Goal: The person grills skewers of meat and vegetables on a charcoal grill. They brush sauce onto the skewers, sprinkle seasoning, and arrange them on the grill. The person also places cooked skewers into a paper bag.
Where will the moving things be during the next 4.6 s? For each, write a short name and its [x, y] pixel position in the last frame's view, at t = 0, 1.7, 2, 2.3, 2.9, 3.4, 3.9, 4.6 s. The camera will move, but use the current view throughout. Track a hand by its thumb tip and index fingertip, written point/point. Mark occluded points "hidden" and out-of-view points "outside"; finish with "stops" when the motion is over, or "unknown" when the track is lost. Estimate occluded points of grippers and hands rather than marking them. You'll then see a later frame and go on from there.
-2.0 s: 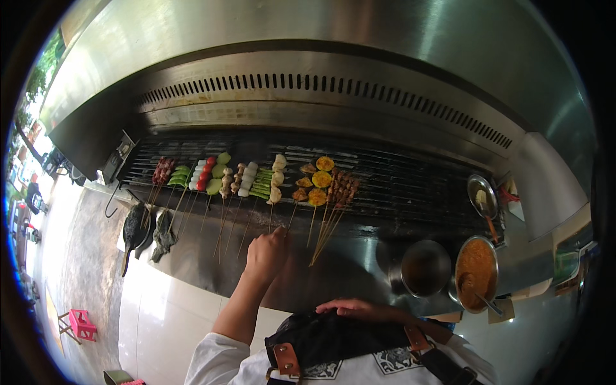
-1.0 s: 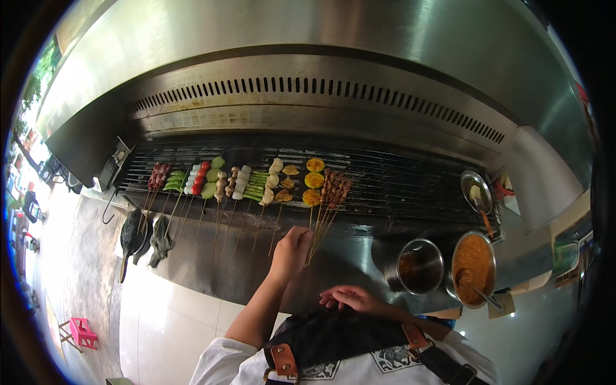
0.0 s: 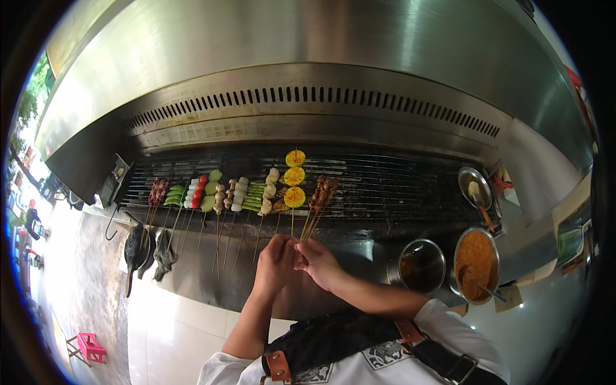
yellow corn slice skewer: [295, 177] [327, 189] stops
bunch of browned meat skewers: [323, 193] [304, 190] stops
brown paper bag: hidden hidden hidden hidden [510, 160] [497, 156] [520, 147] [541, 306]
left hand: [291, 243]/[294, 242] [310, 242]/[308, 242] [305, 252]/[304, 247] [407, 247]/[405, 239] [475, 286]/[473, 282] [467, 317]/[466, 312] [476, 299]/[475, 292] [542, 316]/[539, 302]
right hand: [301, 242]/[296, 246] [360, 301]/[349, 303] [466, 313]/[464, 321] [525, 267]/[523, 269] [503, 176]/[499, 174] [484, 151]/[481, 151] [525, 161]/[525, 158] [555, 275]/[555, 274]

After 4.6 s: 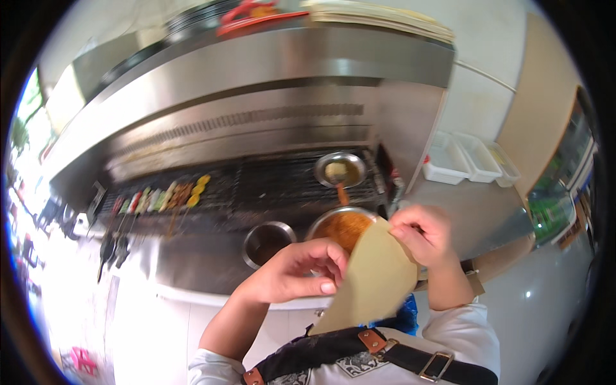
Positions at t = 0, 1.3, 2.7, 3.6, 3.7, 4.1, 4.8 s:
brown paper bag: [373, 279] [131, 292] [129, 267] [144, 259] stops
left hand: [333, 286]/[343, 267] [117, 307]/[120, 307] [138, 282]/[135, 274] [155, 275]/[153, 271] [154, 273]/[152, 269] stops
right hand: [390, 230]/[393, 229] [153, 282]/[154, 284] [147, 287]/[145, 280] [200, 227]/[200, 230] [194, 220]/[195, 224] [191, 217]/[192, 218] [184, 216]/[183, 222]

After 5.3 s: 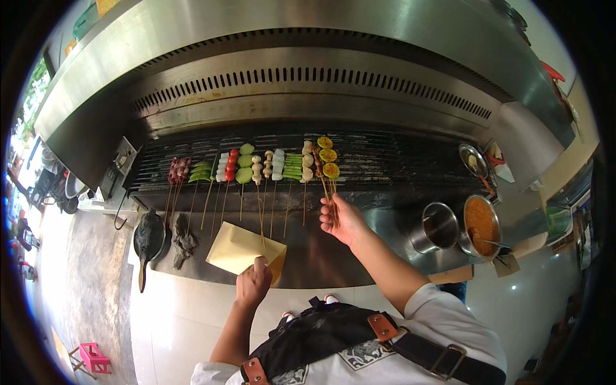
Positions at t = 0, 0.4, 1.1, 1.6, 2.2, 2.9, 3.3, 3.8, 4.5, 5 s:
yellow corn slice skewer: [327, 156] [351, 178] [309, 263] hidden hidden hidden hidden hidden hidden hidden
browned chicken piece skewer: [319, 164] [340, 192] [308, 276] hidden hidden hidden hidden hidden hidden hidden
bunch of browned meat skewers: [319, 160] [338, 183] [309, 277] hidden hidden hidden hidden hidden hidden hidden
brown paper bag: [246, 251] [244, 249] [254, 247] [262, 248] [241, 250] stops
basting brush with wooden handle: [479, 173] [479, 173] [479, 173] [479, 173] [479, 173] [478, 175] [468, 144] [326, 141] [335, 140] [327, 143]
left hand: [264, 268]/[263, 263] [263, 261]/[260, 256] [276, 263]/[273, 257] [280, 269]/[278, 263] [276, 285]/[274, 285] [299, 209]/[303, 205] [307, 213]/[312, 210] [310, 212]/[316, 211] stops
right hand: [334, 194]/[324, 202] [373, 235]/[370, 243] [354, 284]/[356, 292] [305, 276]/[307, 283] [292, 308]/[301, 308] [481, 191]/[488, 180] [473, 151]/[472, 148] [329, 138]/[331, 137] [346, 134]/[346, 136] [331, 144]/[335, 143]

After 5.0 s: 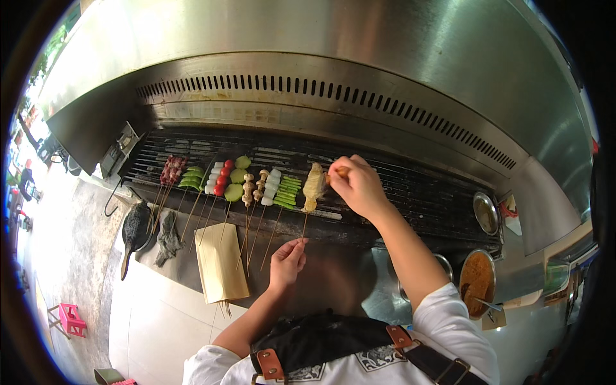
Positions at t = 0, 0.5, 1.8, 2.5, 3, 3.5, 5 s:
basting brush with wooden handle: [325, 180] [361, 160] [392, 206] [391, 213] [398, 217] [395, 222] [409, 206]
left hand: [301, 243]/[307, 241] [268, 252]/[284, 254] [257, 240]/[255, 241] [272, 247]/[270, 246] [250, 247]/[245, 243] [248, 247]/[245, 244] [229, 231]/[226, 225]
right hand: [332, 178]/[337, 178] [381, 156]/[381, 153] [415, 204]/[412, 203] [416, 210]/[413, 209] [424, 214]/[421, 213] [425, 216]/[422, 216] [442, 209]/[439, 206]

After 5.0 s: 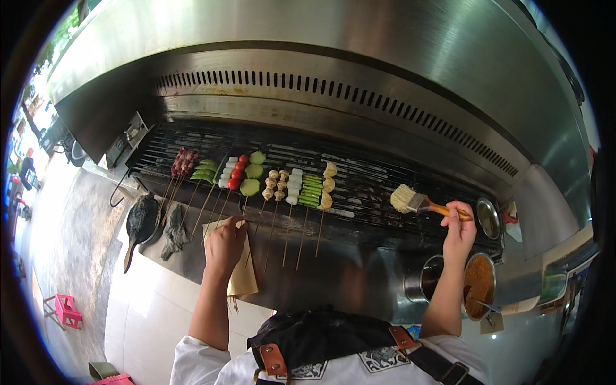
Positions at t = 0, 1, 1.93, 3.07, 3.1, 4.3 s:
basting brush with wooden handle: [424, 204] [420, 215] [451, 225] [496, 166] [485, 158] [304, 139]
left hand: [242, 225]/[238, 219] [251, 238]/[247, 232] [332, 255]/[324, 259] [235, 229]/[242, 230] [237, 229]/[244, 231] [221, 230]/[230, 225]
right hand: [451, 210]/[448, 207] [448, 220]/[445, 217] [473, 230]/[471, 226] [503, 183]/[504, 176] [494, 175]/[494, 168] [326, 123]/[325, 124]

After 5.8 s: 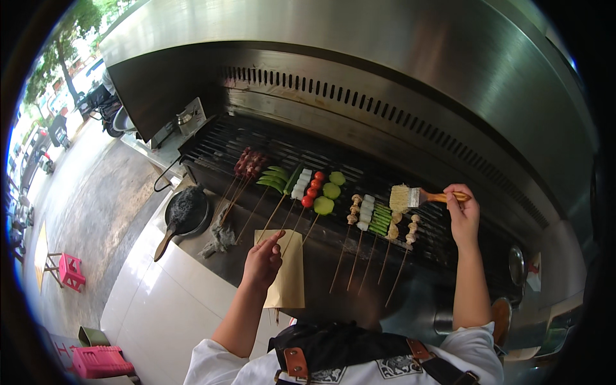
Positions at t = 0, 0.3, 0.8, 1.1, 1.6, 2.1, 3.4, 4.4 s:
basting brush with wooden handle: [422, 197] [421, 200] [420, 203] [418, 206] [414, 208] [413, 210] [416, 212] [421, 213]
left hand: [274, 236]/[281, 232] [277, 228]/[285, 223] [273, 240]/[282, 233] [273, 240]/[282, 233] [267, 234]/[277, 234] [266, 235]/[273, 233] [244, 219]/[244, 215] [230, 204]/[240, 202]
right hand: [449, 193]/[446, 193] [449, 198]/[447, 197] [448, 201]/[446, 200] [447, 204]/[445, 202] [443, 206]/[441, 204] [442, 208]/[440, 206] [447, 208]/[445, 207] [453, 212]/[450, 211]

